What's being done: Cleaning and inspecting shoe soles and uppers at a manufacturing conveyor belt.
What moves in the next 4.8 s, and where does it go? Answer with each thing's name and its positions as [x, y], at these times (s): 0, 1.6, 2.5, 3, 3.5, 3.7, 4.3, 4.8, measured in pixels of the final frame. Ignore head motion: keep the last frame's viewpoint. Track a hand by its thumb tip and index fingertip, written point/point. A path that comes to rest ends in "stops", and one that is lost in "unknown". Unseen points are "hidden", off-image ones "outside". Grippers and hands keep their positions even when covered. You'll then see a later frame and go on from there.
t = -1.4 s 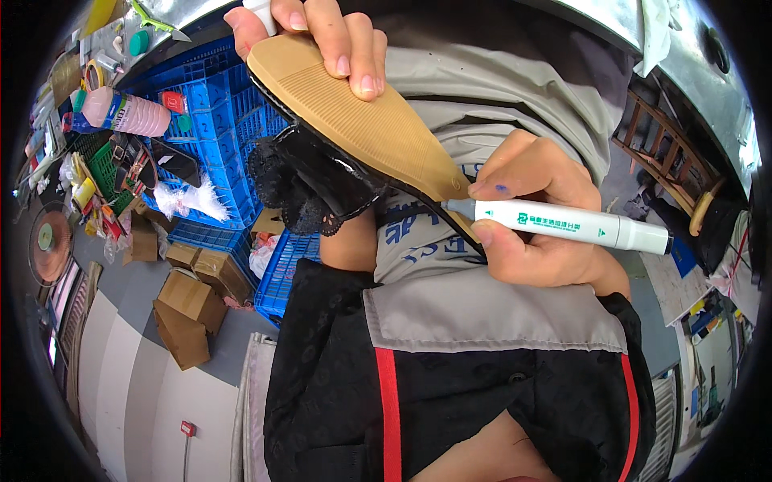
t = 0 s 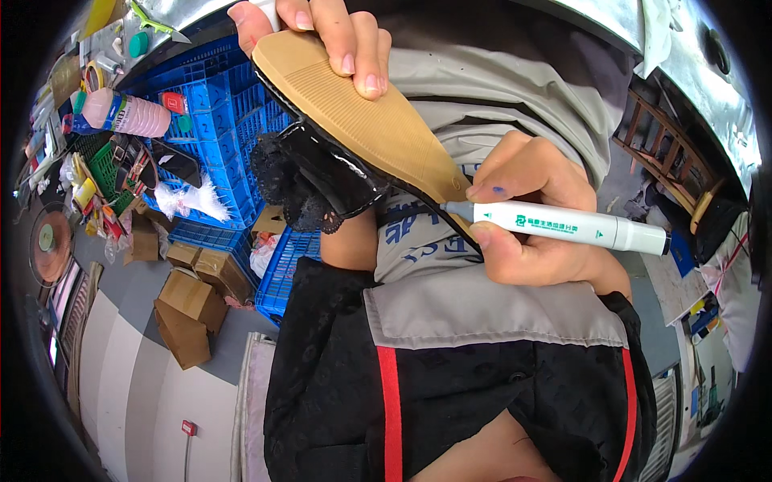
right hand: [479, 234]/[490, 196] [494, 236]/[501, 203] [493, 238]/[501, 202] [482, 230]/[494, 194] [482, 229]/[495, 193] [482, 229]/[494, 192] [480, 228]/[493, 191] [500, 235]/[507, 202]

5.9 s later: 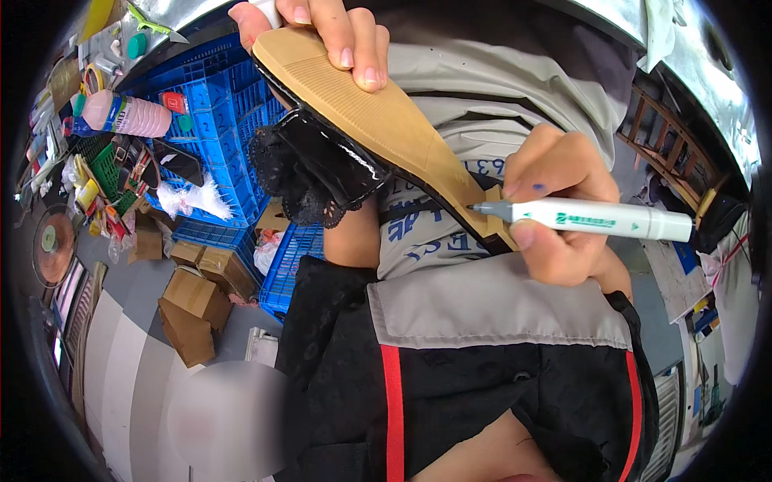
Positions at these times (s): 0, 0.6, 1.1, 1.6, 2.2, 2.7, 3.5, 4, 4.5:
black sandal with tan sole: [372, 135] [426, 141] [436, 149] [418, 153] [411, 119] [424, 37] [488, 54] [535, 83] [520, 43]
white marker cap: [267, 11] outside outside [665, 66] [696, 40] stops
left hand: [232, 21]/[308, 24] outside outside [229, 6]/outside [215, 8]/[273, 26] unknown

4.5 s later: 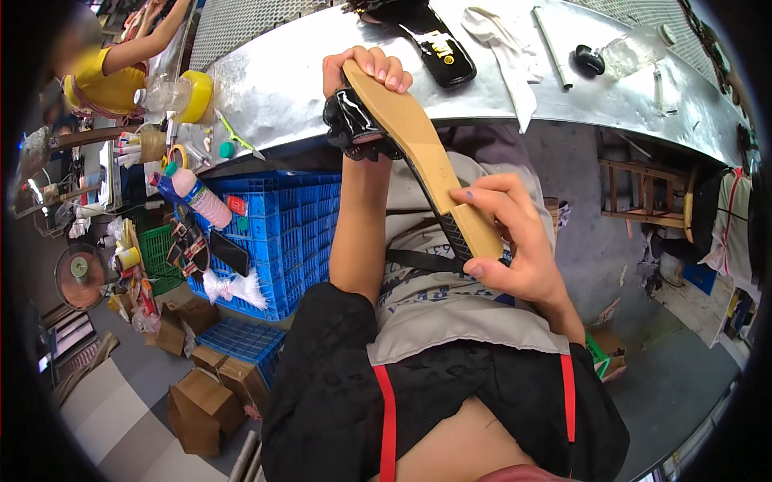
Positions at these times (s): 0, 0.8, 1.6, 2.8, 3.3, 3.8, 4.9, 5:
black sandal with tan sole: [420, 154] outside outside [384, 84] [390, 109] [448, 209] stops
white wiping cloth: [510, 58] [510, 58] [510, 58] [510, 58] [510, 58] [510, 58] [503, 88] [499, 98]
right hand: [466, 271]/[465, 198] outside outside [448, 241]/[456, 160] [446, 265]/[448, 185] [452, 271]/[461, 216] [527, 62]/[520, 54] [533, 73]/[515, 65]

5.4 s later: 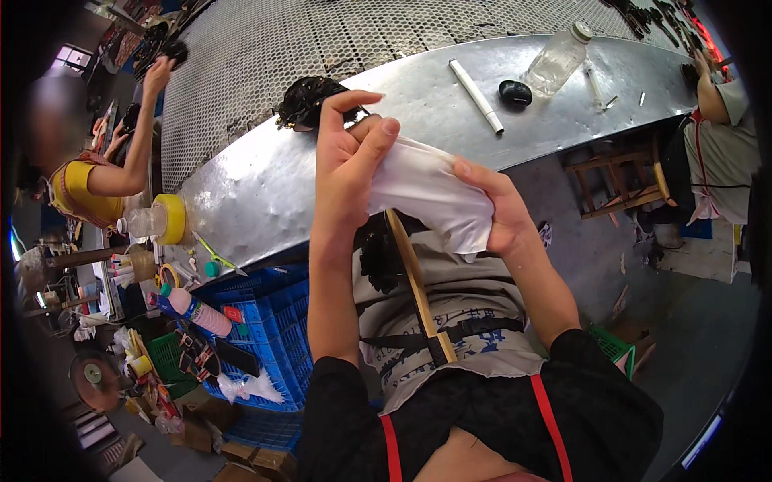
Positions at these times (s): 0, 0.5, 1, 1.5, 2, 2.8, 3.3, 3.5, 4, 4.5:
white wiping cloth: [432, 193] [480, 150] [573, 116] [612, 104] [578, 153] [449, 291] [430, 303] [433, 322] [432, 302] [434, 307]
clear plastic bottle: [558, 59] [558, 59] [557, 62] [641, 52] [559, 60] hidden hidden hidden hidden hidden
left hand: [392, 122]/[373, 101] [460, 180]/[477, 150] [362, 220]/[376, 208] [328, 242]/[337, 233] [346, 241]/[352, 233] [379, 293]/[384, 313] [400, 297]/[410, 308] [399, 296]/[409, 308] [407, 295]/[412, 304] unknown
right hand: [458, 162]/[428, 160] [499, 105]/[476, 104] [569, 41]/[589, 31] [646, 71]/[640, 75] [576, 35]/[593, 24] [454, 293]/[437, 286] [448, 300]/[418, 302] [450, 309]/[421, 312] [450, 303]/[422, 305] [454, 307]/[427, 307]

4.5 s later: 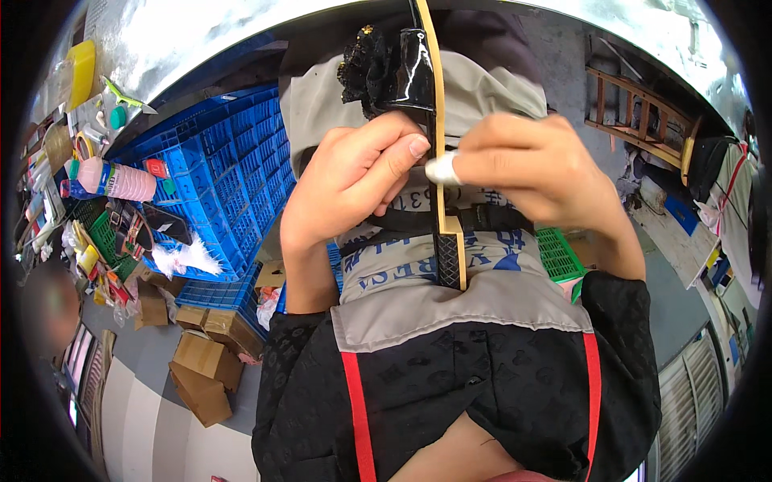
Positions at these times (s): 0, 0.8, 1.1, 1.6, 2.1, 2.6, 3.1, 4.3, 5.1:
white wiping cloth: [444, 169] [437, 166] [434, 158] [433, 121] [529, 159] [434, 132] [423, 164] [447, 153] [664, 111]
right hand: [485, 182]/[450, 173] [485, 171]/[456, 166] [486, 169]/[455, 168] [480, 159]/[447, 148] [550, 180]/[526, 161] [481, 153]/[440, 143] [478, 180]/[438, 188] [503, 165]/[457, 173] unknown

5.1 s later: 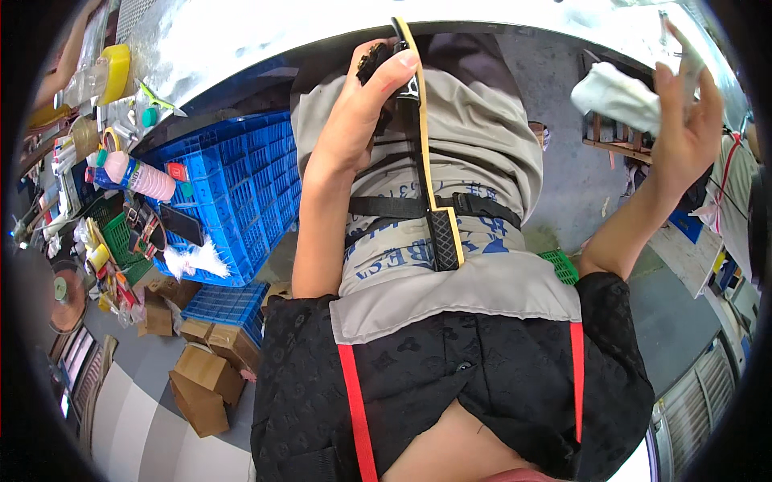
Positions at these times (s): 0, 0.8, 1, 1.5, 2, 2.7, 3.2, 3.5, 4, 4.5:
black sandal with tan sole: [422, 145] [392, 145] [393, 135] [390, 136] [402, 141] [421, 149] stops
white wiping cloth: [618, 96] [635, 38] [626, 23] [643, 68] [572, 3] [429, 185] [433, 165] [424, 168] [431, 206] [432, 211]
clear plastic bottle: hidden outside [625, 3] outside outside stops
left hand: [399, 55]/[407, 62] [365, 79]/[380, 68] [351, 66]/[380, 58] [325, 60]/[370, 55] [387, 79]/[381, 47] [407, 68]/[405, 53] [410, 62]/[399, 49] [411, 64]/[401, 51] [414, 65]/[402, 51] [414, 63]/[397, 45]

